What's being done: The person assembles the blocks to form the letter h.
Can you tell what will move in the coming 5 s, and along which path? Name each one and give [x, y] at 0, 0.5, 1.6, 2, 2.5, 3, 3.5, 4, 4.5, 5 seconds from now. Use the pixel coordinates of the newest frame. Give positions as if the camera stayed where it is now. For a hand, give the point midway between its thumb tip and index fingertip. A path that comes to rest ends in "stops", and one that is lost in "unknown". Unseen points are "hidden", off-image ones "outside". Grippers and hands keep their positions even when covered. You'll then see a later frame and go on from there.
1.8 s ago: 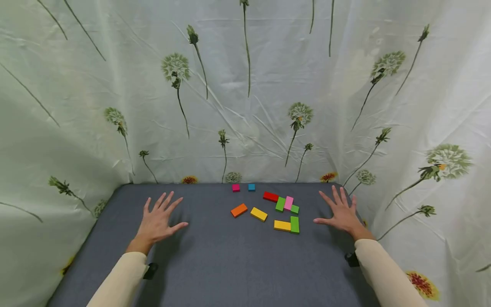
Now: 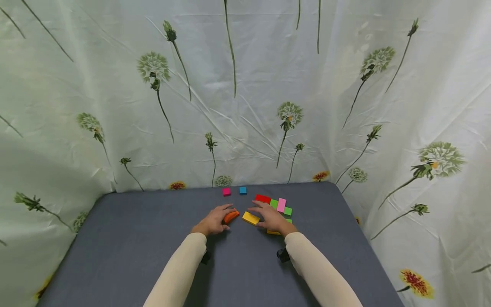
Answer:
orange rectangular block: [231, 216] [231, 216] [232, 216] [232, 216] [226, 220] [215, 240] [200, 262] [193, 274] stops
left hand: [230, 221] [231, 220] [230, 220] [230, 221] [226, 223] [217, 242] [201, 265] [195, 277] [194, 282] [195, 282]

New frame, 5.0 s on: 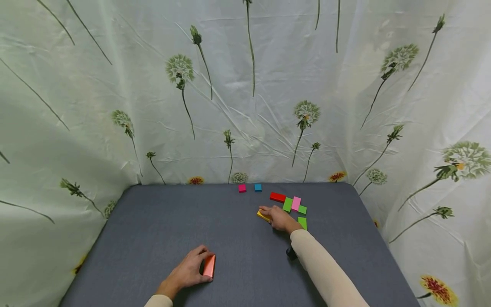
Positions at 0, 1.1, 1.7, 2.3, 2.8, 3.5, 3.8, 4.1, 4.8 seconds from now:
yellow rectangular block: [265, 216] [264, 216] [264, 216] [263, 216] [255, 219] [231, 227] [224, 233] [217, 237] [212, 244]
right hand: [262, 218] [262, 218] [261, 218] [261, 218] [253, 220] [228, 230] [220, 235] [214, 240] [209, 244]

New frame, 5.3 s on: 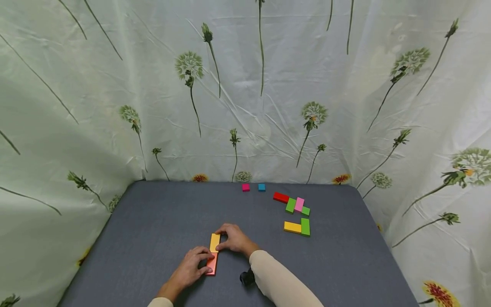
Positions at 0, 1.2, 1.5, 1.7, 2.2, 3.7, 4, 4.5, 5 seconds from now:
green rectangular block: [305, 226] [305, 226] [305, 226] [305, 226] [305, 226] [297, 218] [280, 216] [252, 214] [233, 216]
right hand: [212, 244] [242, 228] [265, 221] [279, 221] [300, 227] [295, 220] [278, 217] [250, 216] [230, 218]

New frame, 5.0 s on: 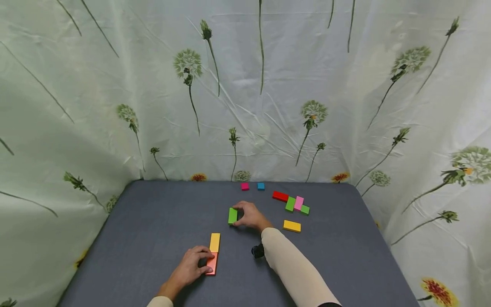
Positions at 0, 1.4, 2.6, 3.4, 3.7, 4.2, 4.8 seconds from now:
green rectangular block: [232, 216] [217, 225] stops
right hand: [230, 218] [213, 226] [239, 220] [282, 221] [284, 225] [284, 225] [289, 225]

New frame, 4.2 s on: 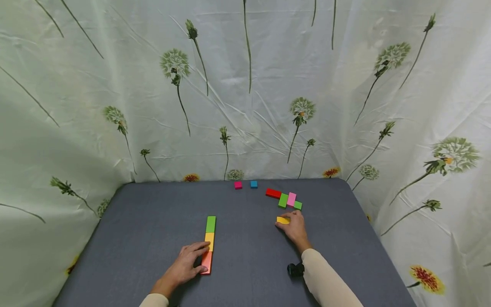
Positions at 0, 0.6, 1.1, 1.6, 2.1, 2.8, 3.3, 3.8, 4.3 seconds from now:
yellow rectangular block: [284, 221] [285, 220] [284, 220] [284, 220] [283, 220] [269, 218] [243, 208] [221, 205] [212, 207]
right hand: [277, 222] [281, 221] [283, 222] [283, 222] [282, 223] [267, 220] [241, 210] [219, 208] [211, 210]

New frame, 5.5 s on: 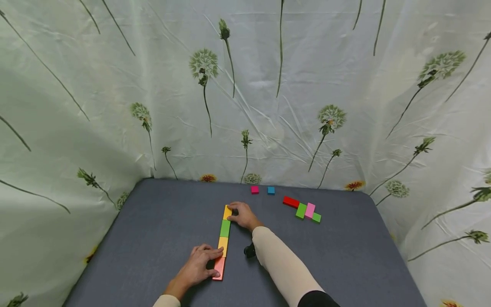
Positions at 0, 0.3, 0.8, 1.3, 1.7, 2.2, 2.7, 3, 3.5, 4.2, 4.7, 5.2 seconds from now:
light pink rectangular block: [310, 210] [310, 210] [310, 210] [310, 210] [310, 210] [310, 210] [311, 209] [309, 208] [292, 219] [269, 242] [263, 259] [262, 269]
right hand: [224, 213] [224, 213] [247, 207] [286, 207] [307, 209] [309, 212] [310, 211] [308, 210] [290, 221] [265, 246] [258, 262] [257, 273]

